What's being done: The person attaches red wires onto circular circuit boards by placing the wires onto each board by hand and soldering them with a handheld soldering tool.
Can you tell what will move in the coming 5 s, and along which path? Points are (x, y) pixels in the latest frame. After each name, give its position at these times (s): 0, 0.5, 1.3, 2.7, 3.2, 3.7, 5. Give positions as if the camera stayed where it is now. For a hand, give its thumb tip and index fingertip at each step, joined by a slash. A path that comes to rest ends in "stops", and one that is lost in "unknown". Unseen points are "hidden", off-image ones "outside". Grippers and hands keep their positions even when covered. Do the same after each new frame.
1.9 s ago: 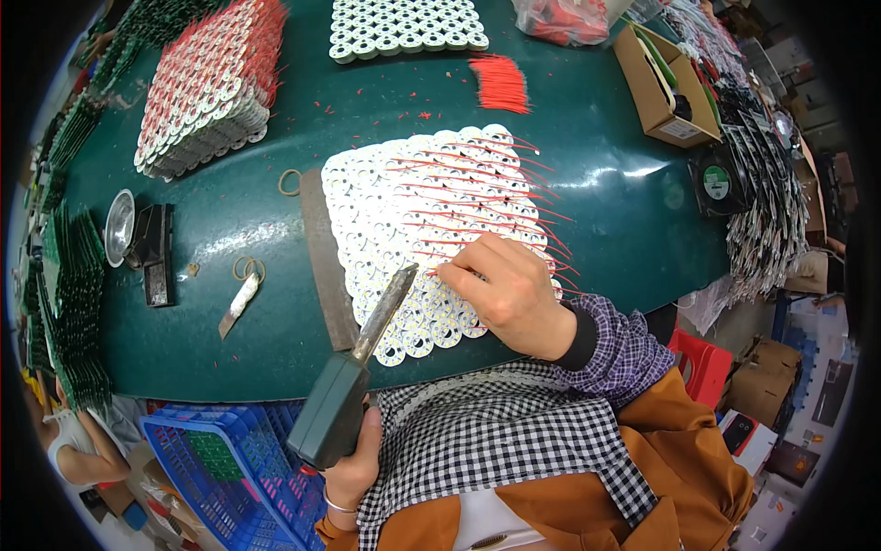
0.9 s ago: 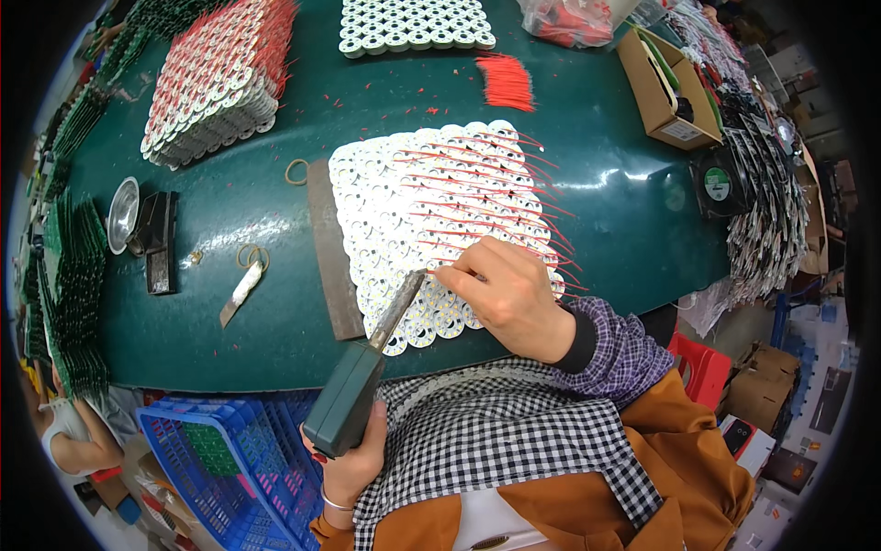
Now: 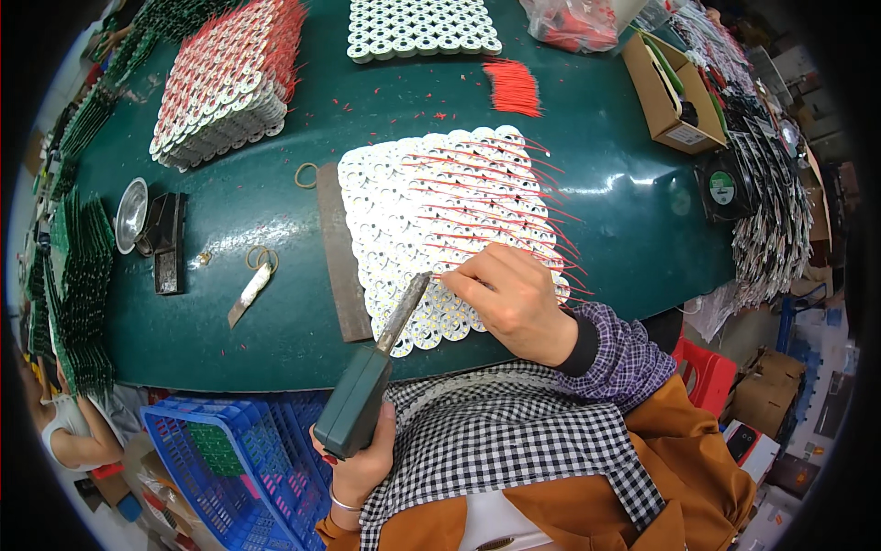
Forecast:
dark green soldering gun: (366, 375) (353, 383) (374, 384) (334, 344) (293, 323) (281, 327) (345, 315)
thin red wire: (447, 277) (452, 275) (458, 292) hidden hidden hidden hidden
left hand: (382, 411)/(370, 392) (376, 416)/(355, 390) (393, 422)/(382, 404) (371, 365)/(349, 343) (325, 351)/(309, 324) (308, 355)/(301, 329) (375, 342)/(353, 314)
right hand: (468, 295)/(455, 279) (467, 294)/(456, 279) (485, 304)/(474, 295) (482, 321)/(460, 274) (544, 105)/(533, 81) (505, 69)/(499, 67) (518, 77)/(516, 74)

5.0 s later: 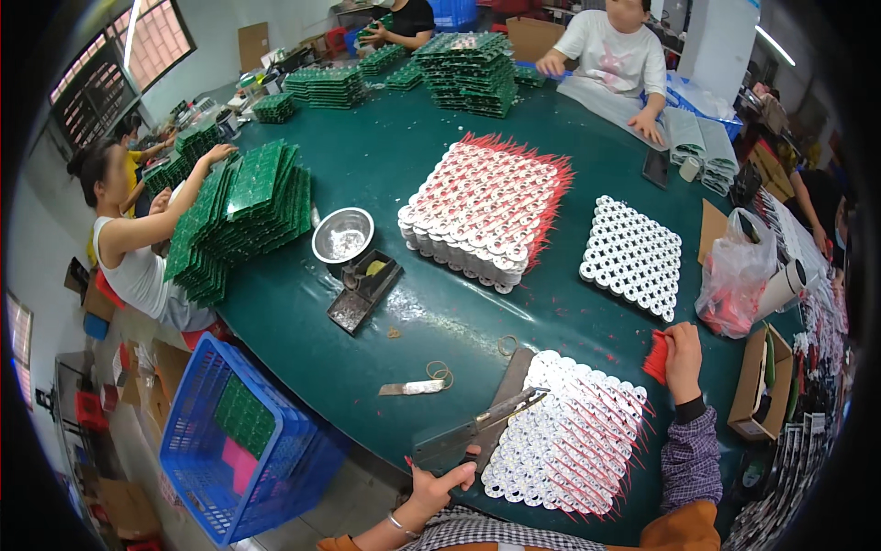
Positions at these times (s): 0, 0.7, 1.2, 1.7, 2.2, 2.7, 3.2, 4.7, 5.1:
dark green soldering gun: (461, 439) (466, 422) (467, 425) (466, 424) (458, 430) (425, 449) (423, 497) (421, 507) (430, 511)
small bunch of red wires: (663, 337) (689, 367) hidden hidden hidden (597, 471) (539, 481) (540, 494) (540, 492)
left hand: (469, 469)/(465, 442) (478, 457)/(479, 435) (476, 459)/(478, 438) (475, 457)/(480, 439) (468, 463)/(473, 450) (427, 481)/(439, 460) (420, 524)/(420, 495) (417, 533)/(420, 508) (425, 538)/(431, 517)
right hand: (669, 337)/(669, 335) (697, 372)/(697, 372) (684, 418)/(683, 423) (675, 427)/(675, 427) (678, 442)/(678, 443) (606, 481)/(605, 475) (543, 498)/(546, 484) (543, 511)/(548, 497) (543, 510)/(548, 496)

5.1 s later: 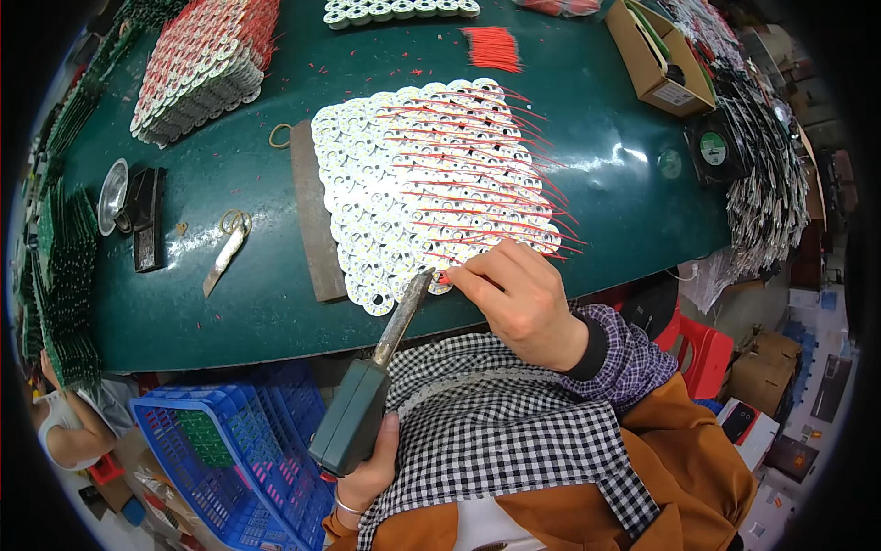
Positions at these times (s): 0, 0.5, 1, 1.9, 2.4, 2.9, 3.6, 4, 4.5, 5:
dark green soldering gun: (361, 387) (367, 382) (368, 381) (369, 380) (360, 392) (362, 394) (366, 394) (347, 404) (349, 395) (357, 391)
small bunch of red wires: (449, 274) (448, 273) (450, 272) (451, 273) (450, 274) (443, 281) (441, 281) (441, 289) (418, 279) (418, 279)
left hand: (385, 421)/(366, 393) (383, 413)/(370, 393) (383, 412)/(375, 394) (392, 411)/(378, 399) (376, 419)/(366, 400) (377, 422)/(362, 396) (389, 423)/(376, 408) (369, 429)/(349, 403) (370, 423)/(351, 399) (380, 420)/(367, 408)
right hand: (472, 295)/(461, 272) (472, 292)/(463, 271) (472, 292)/(461, 269) (475, 287)/(461, 269) (474, 289)/(461, 269) (468, 293)/(455, 277) (468, 299)/(452, 275) (469, 308)/(456, 284) (443, 287)/(423, 279) (443, 295)/(432, 279)

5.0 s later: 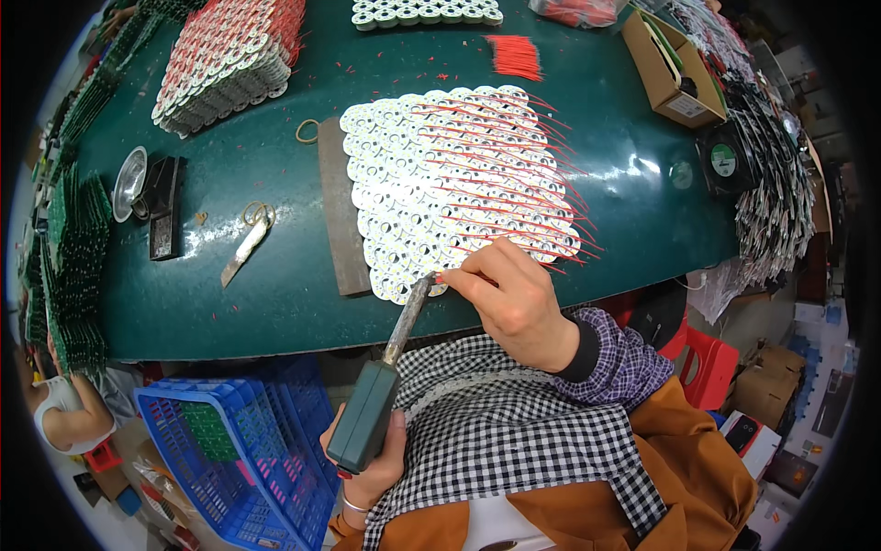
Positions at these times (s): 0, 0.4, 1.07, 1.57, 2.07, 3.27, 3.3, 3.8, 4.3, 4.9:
dark green soldering gun: (373, 387) (361, 403) (369, 401) (364, 408) (357, 403) (366, 373) (365, 373) (355, 380) (366, 366) (355, 376)
small bunch of red wires: (442, 277) (443, 276) (435, 288) (435, 289) (446, 291) (433, 263) (433, 263) (431, 265) (441, 253) (438, 251)
left hand: (394, 417)/(381, 405) (391, 425)/(372, 413) (395, 427)/(379, 414) (392, 431)/(377, 420) (380, 427)/(363, 403) (383, 405)/(369, 389) (381, 406)/(367, 390) (373, 411)/(361, 385) (382, 398)/(366, 372) (374, 403)/(364, 384)
right hand: (466, 293)/(456, 277) (470, 295)/(457, 276) (460, 299)/(442, 289) (459, 296)/(443, 290) (467, 299)/(458, 292) (453, 272)/(446, 264) (452, 272)/(446, 264) (457, 271)/(441, 265) (463, 263)/(455, 255) (466, 262)/(453, 254)

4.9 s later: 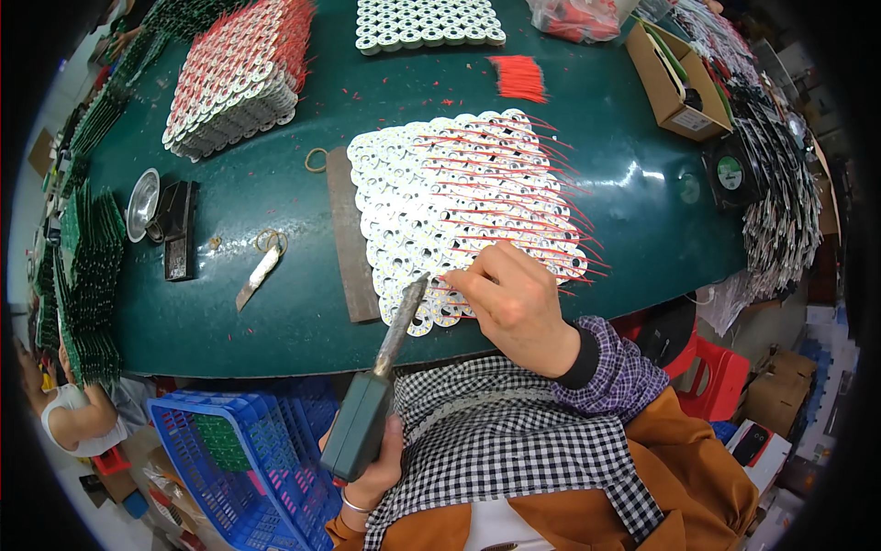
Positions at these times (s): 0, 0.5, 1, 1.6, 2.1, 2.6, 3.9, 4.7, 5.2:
dark green soldering gun: (366, 395) (354, 392) (360, 371) (368, 369) (362, 377) (373, 355) (283, 416) (377, 341) (359, 356)
small bunch of red wires: (445, 278) (451, 275) (432, 260) (433, 261) (435, 262) (439, 251) hidden hidden hidden
left hand: (383, 421)/(374, 403) (378, 417)/(358, 391) (378, 403)/(359, 377) (387, 399)/(375, 382) (380, 403)/(366, 378) (396, 390)/(382, 378) (322, 428)/(291, 410) (408, 364)/(403, 359) (403, 378)/(379, 372)
right hand: (472, 289)/(459, 282) (473, 285)/(467, 279) (447, 268)/(438, 262) (455, 271)/(444, 265) (450, 267)/(444, 263) (453, 256)/(452, 254) (470, 406)/(441, 380) (550, 398)/(532, 383) (541, 381)/(515, 393)

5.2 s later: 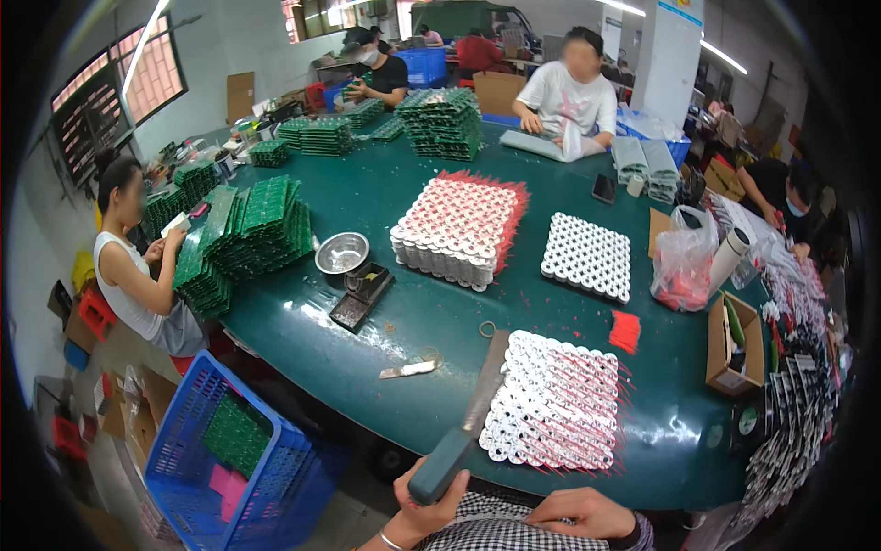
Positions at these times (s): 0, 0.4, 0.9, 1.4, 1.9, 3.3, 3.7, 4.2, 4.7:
dark green soldering gun: (450, 450) (363, 483) (382, 434) (429, 412) (420, 412) (398, 414) (412, 395) (454, 381) (475, 386)
small bunch of red wires: hidden hidden (637, 321) (622, 320) (624, 322) (604, 317) (574, 334) (543, 353) (541, 353)
left hand: (468, 478)/(455, 467) (387, 497)/(375, 478) (404, 452)/(387, 431) (456, 441)/(446, 409) (445, 442)/(437, 409) (423, 441)/(413, 411) (429, 418)/(412, 386) (455, 412)/(449, 375) (472, 414)/(470, 397)
right hand: (549, 524)/(529, 523) (609, 491)/(596, 499) (649, 333)/(645, 330) (626, 333)/(623, 326) (629, 332)/(627, 330) (607, 341)/(606, 338) (590, 343)/(582, 336) (548, 366)/(548, 357) (551, 371)/(548, 356)

